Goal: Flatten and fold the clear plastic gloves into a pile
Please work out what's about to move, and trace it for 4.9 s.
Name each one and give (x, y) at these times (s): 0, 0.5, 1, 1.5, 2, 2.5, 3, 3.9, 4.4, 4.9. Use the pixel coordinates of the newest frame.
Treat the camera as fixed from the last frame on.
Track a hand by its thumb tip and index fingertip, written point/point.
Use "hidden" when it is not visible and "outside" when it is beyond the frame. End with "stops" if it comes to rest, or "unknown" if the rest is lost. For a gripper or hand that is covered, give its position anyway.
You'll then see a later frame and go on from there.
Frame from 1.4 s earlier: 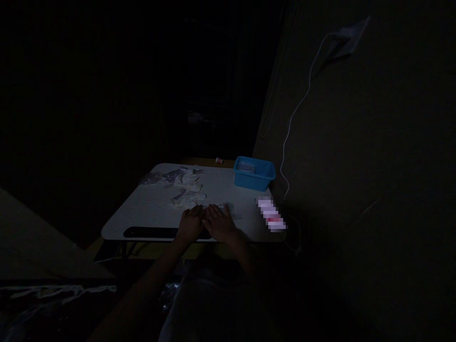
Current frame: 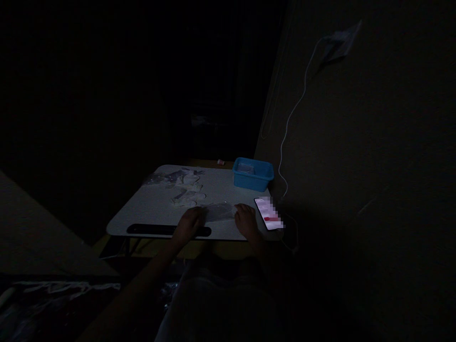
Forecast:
left hand: (201, 217)/(206, 210) (214, 229)/(212, 218) (207, 230)/(208, 221) (207, 240)/(212, 229) (209, 234)/(212, 232) (208, 238)/(213, 230) (211, 231)/(214, 221) (208, 223)/(209, 213) (204, 219)/(200, 207) (218, 222)/(222, 210)
right hand: (237, 213)/(234, 206) (237, 214)/(232, 207) (236, 214)/(232, 208) (236, 216)/(231, 209) (226, 238)/(222, 224) (226, 231)/(219, 231) (224, 225)/(219, 226) (227, 220)/(224, 210) (230, 222)/(226, 210) (228, 221)/(222, 211)

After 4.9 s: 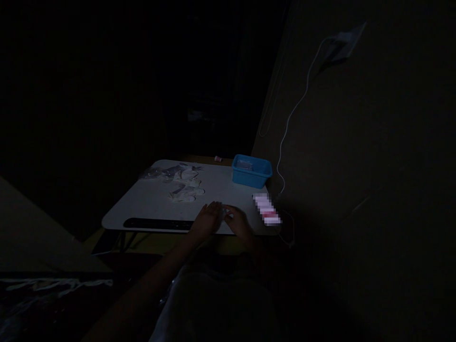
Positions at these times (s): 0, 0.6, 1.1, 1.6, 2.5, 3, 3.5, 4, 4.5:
left hand: (218, 218)/(222, 206) (218, 221)/(217, 209) (217, 221)/(216, 208) (218, 220)/(215, 208) (216, 222)/(218, 209) (216, 222)/(219, 209) (215, 222)/(216, 209) (214, 222)/(219, 209) (219, 228)/(219, 212)
right hand: (227, 217)/(222, 206) (233, 215)/(229, 209) (225, 216)/(224, 209) (229, 217)/(227, 209) (215, 220)/(215, 208) stops

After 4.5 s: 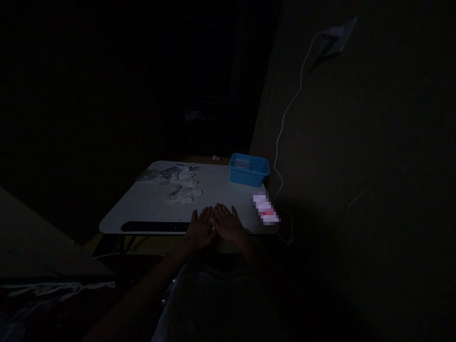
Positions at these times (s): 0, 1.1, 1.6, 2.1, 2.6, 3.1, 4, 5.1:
left hand: (217, 228)/(217, 212) (219, 231)/(216, 213) (221, 232)/(216, 213) (219, 230)/(216, 208) (196, 213)/(200, 198) (220, 219)/(219, 205) (221, 225)/(221, 209) (220, 226)/(222, 212)

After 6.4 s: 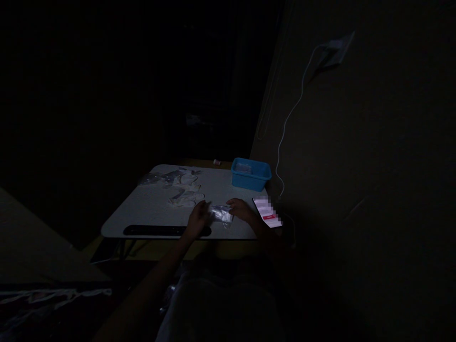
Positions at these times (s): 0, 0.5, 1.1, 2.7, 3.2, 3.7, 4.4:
clear plastic glove: (221, 214) (226, 209) (240, 186) (243, 167) stops
left hand: (209, 211)/(208, 201) (221, 206)/(217, 208) (234, 184)/(230, 185) (238, 164)/(238, 165) (239, 164)/(239, 166) (234, 156)/(236, 157) (186, 189)/(187, 185)
right hand: (231, 213)/(225, 206) (234, 208)/(232, 205) (247, 187)/(248, 190) unknown

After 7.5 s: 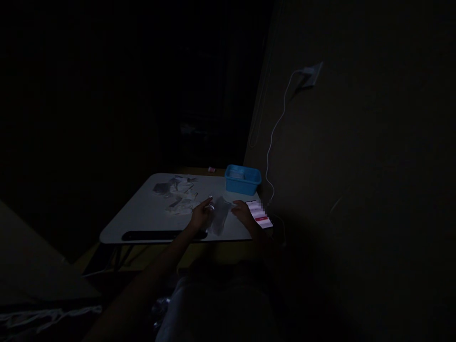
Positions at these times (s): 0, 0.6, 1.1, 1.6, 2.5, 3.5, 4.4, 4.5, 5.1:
left hand: (211, 209)/(213, 199) (202, 211)/(202, 205) (207, 216)/(210, 215) (222, 227)/(223, 217) stops
right hand: (231, 210)/(231, 204) (245, 202)/(244, 195) (237, 216)/(233, 211) (228, 224)/(225, 218) (234, 210)/(229, 207) (224, 200)/(220, 198) (211, 207)/(211, 207) (212, 203)/(211, 205) (221, 202)/(216, 202)

